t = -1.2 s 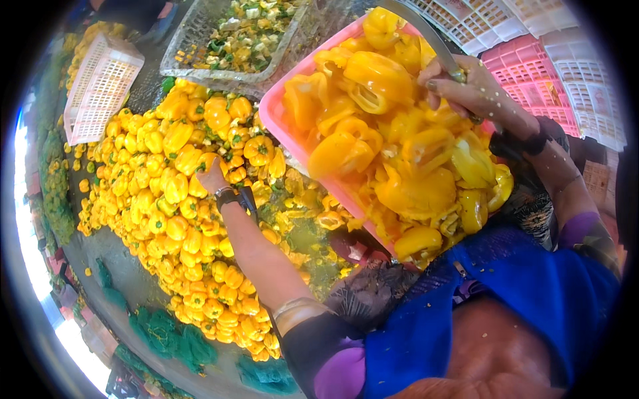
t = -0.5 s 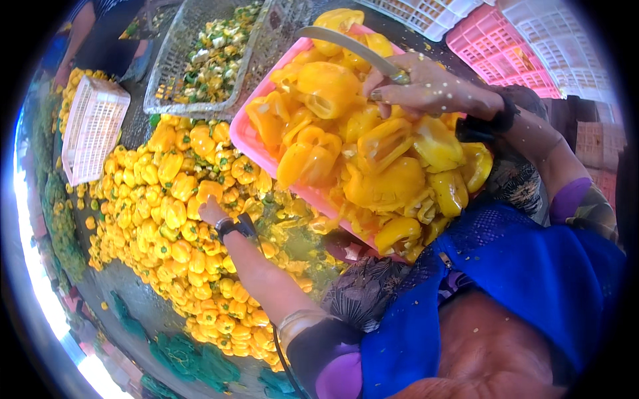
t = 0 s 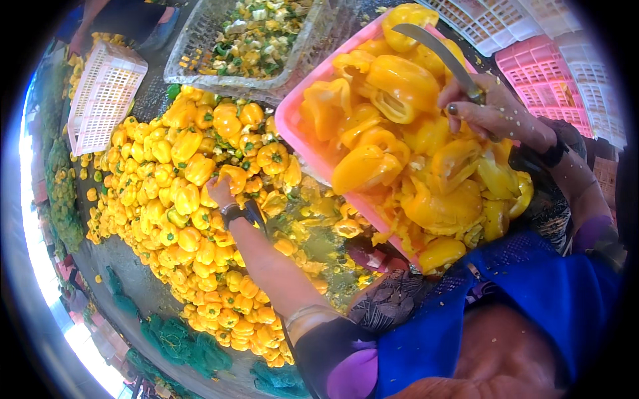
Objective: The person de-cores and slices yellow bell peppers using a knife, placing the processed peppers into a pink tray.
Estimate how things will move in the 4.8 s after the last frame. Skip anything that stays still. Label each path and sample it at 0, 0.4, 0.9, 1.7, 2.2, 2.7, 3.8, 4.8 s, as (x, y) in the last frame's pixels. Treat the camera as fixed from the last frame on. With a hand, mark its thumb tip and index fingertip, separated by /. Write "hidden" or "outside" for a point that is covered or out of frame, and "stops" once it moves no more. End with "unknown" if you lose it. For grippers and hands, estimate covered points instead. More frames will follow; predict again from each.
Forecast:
curved knife: (450, 61) (448, 68) (428, 122) (440, 233) (495, 189) hidden (535, 114) hidden
yellow bell pepper: (232, 179) (239, 173) (239, 195) (470, 247) (452, 229) (461, 228) (437, 261) (416, 210)
left hand: (228, 172)/(218, 174) (234, 168)/(225, 171) (239, 202)/(210, 193) (470, 260)/(467, 265) (458, 249)/(431, 232) (464, 248)/(438, 241) (404, 306)/(412, 288) (457, 214)/(433, 200)
right hand: (457, 109)/(445, 104) (458, 116)/(447, 111) (453, 175)/(421, 149) (470, 256)/(456, 254) (494, 231)/(470, 229) (494, 232)/(492, 204) (522, 168)/(506, 163) (457, 231)/(447, 209)

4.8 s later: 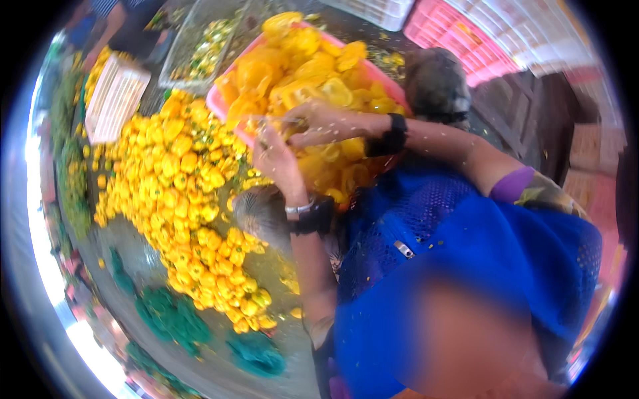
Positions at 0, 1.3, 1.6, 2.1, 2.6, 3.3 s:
curved knife: hidden (293, 60) (284, 70) (256, 128) (233, 153) (295, 113)
yellow bell pepper: hidden (237, 272) (236, 253) (206, 228) (206, 166) (247, 119)
left hand: (272, 121)/(272, 122) (247, 256)/(237, 256) (248, 253)/(238, 248) (213, 230)/(204, 236) (215, 166)/(196, 170) (229, 124)/(217, 127)
right hand: (294, 141)/(287, 128) (305, 93)/(300, 87) (296, 101)/(294, 94) (269, 156)/(261, 148) (255, 162)/(248, 154) (316, 133)/(309, 132)

